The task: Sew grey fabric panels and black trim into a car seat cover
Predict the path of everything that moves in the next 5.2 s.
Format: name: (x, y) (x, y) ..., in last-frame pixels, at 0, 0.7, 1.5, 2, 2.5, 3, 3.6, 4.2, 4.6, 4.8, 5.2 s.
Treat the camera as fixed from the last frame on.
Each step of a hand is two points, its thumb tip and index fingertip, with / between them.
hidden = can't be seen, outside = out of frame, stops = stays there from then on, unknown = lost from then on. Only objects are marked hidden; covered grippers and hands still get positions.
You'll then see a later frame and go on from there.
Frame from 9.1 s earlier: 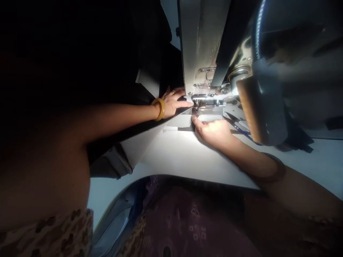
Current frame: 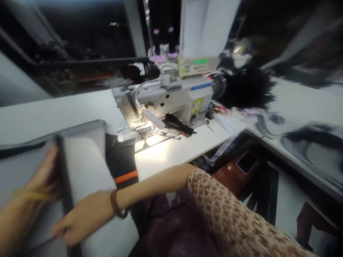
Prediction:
grey and black car seat cover: (59, 182) (27, 210) (91, 144) (90, 136) (71, 186) (59, 185) (60, 182) (64, 180) (64, 178) (58, 177) (54, 184)
left hand: (82, 143)/(87, 137) (107, 148)/(110, 144) (118, 144)/(122, 148) (125, 143)/(126, 147) unknown
right hand: (60, 225)/(60, 227) (136, 168)/(125, 163) (131, 158)/(133, 157) (130, 159)/(133, 158) (135, 158)/(137, 161) (137, 155)/(136, 158) stops

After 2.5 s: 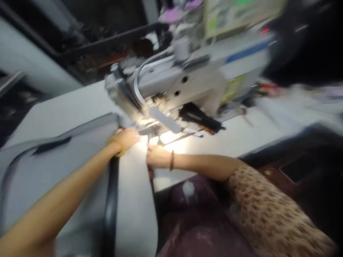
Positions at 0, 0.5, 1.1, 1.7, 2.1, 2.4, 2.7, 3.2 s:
grey and black car seat cover: (86, 193) (77, 190) (78, 186) (81, 184) (80, 182) (76, 181) (75, 186) (75, 182)

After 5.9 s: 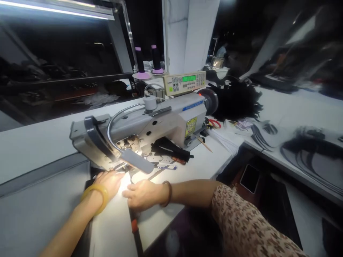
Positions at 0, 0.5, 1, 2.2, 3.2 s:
grey and black car seat cover: (48, 218) (53, 206) (52, 208) (47, 210) outside
left hand: (117, 177)/(123, 177) (118, 191)/(126, 184) (115, 189)/(128, 181) unknown
right hand: (128, 206)/(137, 203) (129, 202)/(135, 201) (126, 205)/(131, 189) (126, 206)/(131, 194) (135, 195)/(133, 199)

